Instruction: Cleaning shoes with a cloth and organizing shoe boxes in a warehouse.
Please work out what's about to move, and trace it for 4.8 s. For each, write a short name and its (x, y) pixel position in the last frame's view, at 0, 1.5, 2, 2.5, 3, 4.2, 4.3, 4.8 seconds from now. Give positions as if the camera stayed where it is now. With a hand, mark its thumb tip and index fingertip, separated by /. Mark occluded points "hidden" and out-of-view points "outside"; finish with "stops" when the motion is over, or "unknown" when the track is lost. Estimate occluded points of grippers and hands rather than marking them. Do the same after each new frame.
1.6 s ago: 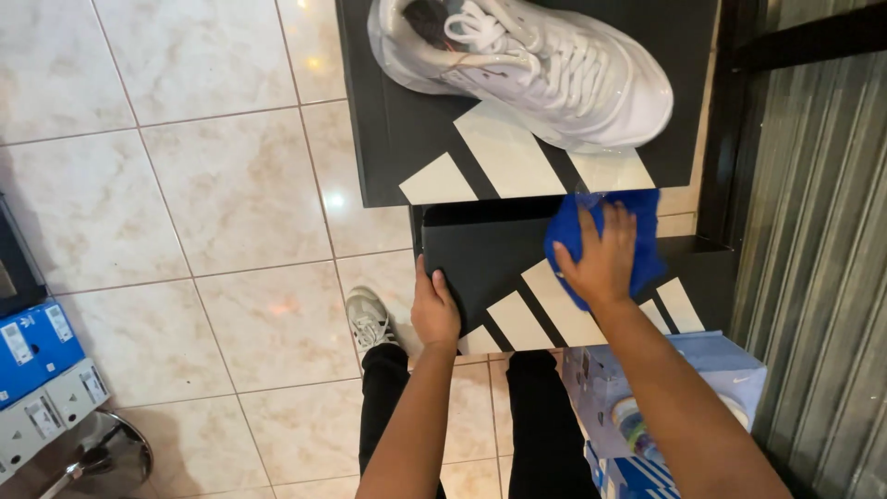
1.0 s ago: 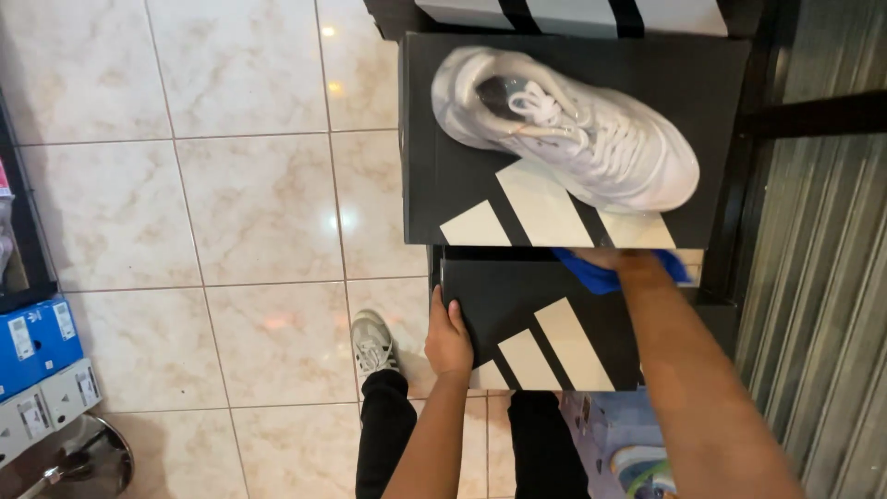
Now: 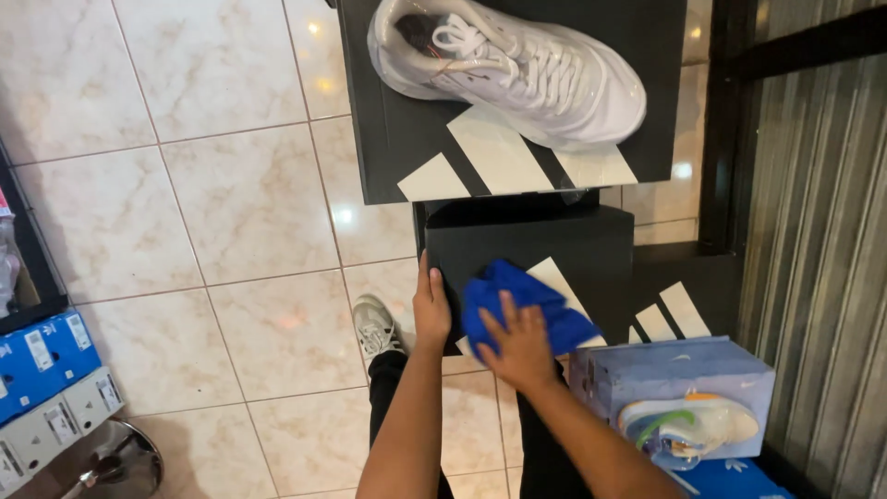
blue cleaning cloth: (521, 310) (599, 250) (609, 257) (599, 334) (571, 346) (386, 345) (412, 333) (429, 337)
black Adidas shoe box with white stripes: (529, 281) (519, 286) (514, 284) (512, 282) (513, 282) (514, 301) (517, 297) (508, 294)
left hand: (430, 266)/(423, 249) (450, 270)/(423, 269) (449, 269)/(427, 276) (446, 268)/(420, 275) (445, 270)/(422, 277) (360, 337)/(345, 320) (393, 302)/(386, 287) (389, 305)/(391, 299)
right hand: (481, 345)/(480, 309) (602, 215)/(618, 204) (629, 222)/(631, 221) (623, 320)/(598, 300) (618, 323)/(583, 295) (553, 321)/(640, 288) (550, 324)/(632, 279) (543, 321)/(623, 277)

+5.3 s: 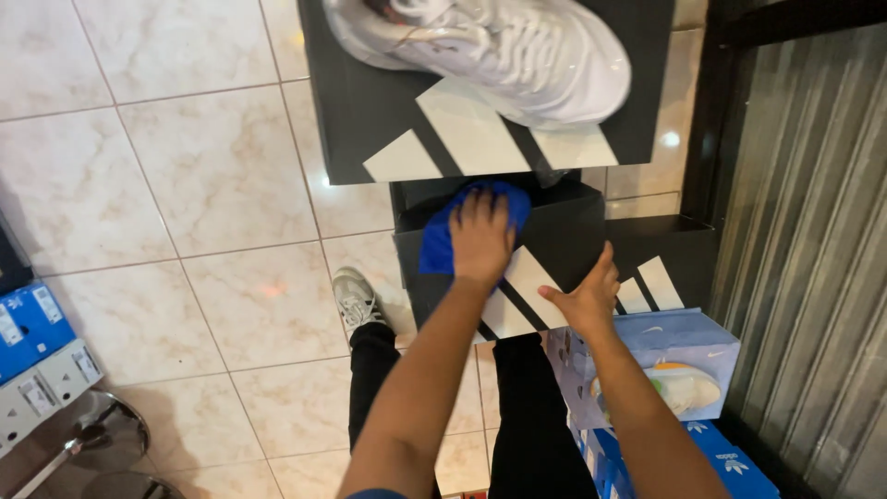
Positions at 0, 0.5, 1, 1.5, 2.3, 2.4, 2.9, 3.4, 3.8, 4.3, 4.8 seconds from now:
blue cleaning cloth: (468, 226) (438, 275) (406, 316) (396, 296) (500, 198) (427, 198) (421, 187) (452, 178) (485, 187) (536, 176) (443, 191)
black Adidas shoe box with white stripes: (502, 269) (507, 264) (507, 267) (514, 260) (482, 225) (485, 219) (489, 212) (484, 210) (491, 213) (520, 196) (502, 215)
left hand: (514, 225)/(505, 196) (472, 279)/(475, 247) (413, 320)/(380, 293) (402, 314)/(364, 288) (332, 223)/(358, 191) (317, 216)/(361, 205) (325, 200)/(357, 173) (304, 189)/(334, 168) (314, 207)/(359, 189) (350, 207)/(372, 193) (342, 206)/(352, 183)
right hand: (541, 288)/(611, 241) (545, 285)/(616, 238) (584, 279)/(615, 251) (565, 305)/(639, 261) (477, 212)/(527, 185) (394, 230)/(416, 199) (368, 193)/(405, 173) (414, 180)/(471, 151) (467, 183)/(515, 182) (570, 160)/(580, 163) (440, 198)/(453, 184)

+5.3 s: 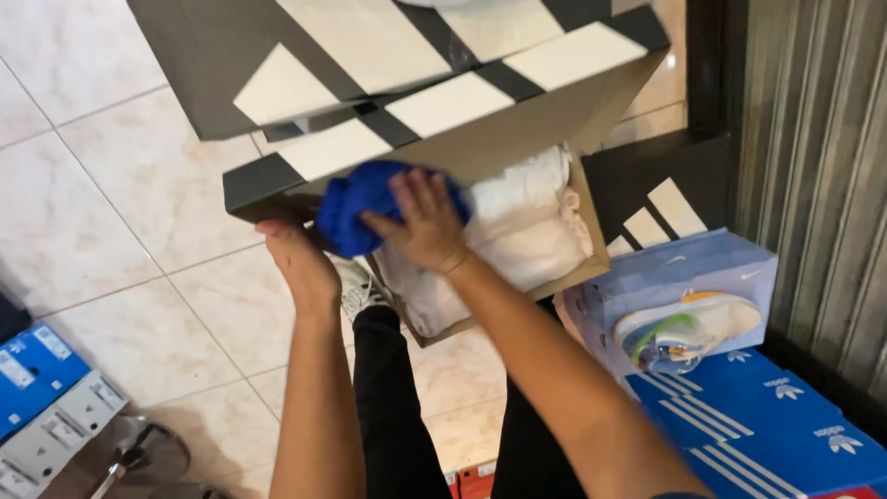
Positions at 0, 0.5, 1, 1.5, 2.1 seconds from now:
blue cleaning cloth: (385, 207) (394, 216) (506, 139) (600, 374) (627, 273)
black Adidas shoe box with white stripes: (468, 197) (491, 203) (478, 197) (517, 264) (499, 253)
left hand: (262, 208)/(301, 187) (283, 213)/(309, 187) (281, 224)/(312, 200) (328, 284)/(366, 282) (422, 282)/(389, 271)
right hand: (375, 217)/(362, 212) (374, 236)/(363, 226) (443, 145)/(516, 125) (600, 347)/(594, 352) (600, 244)/(594, 208)

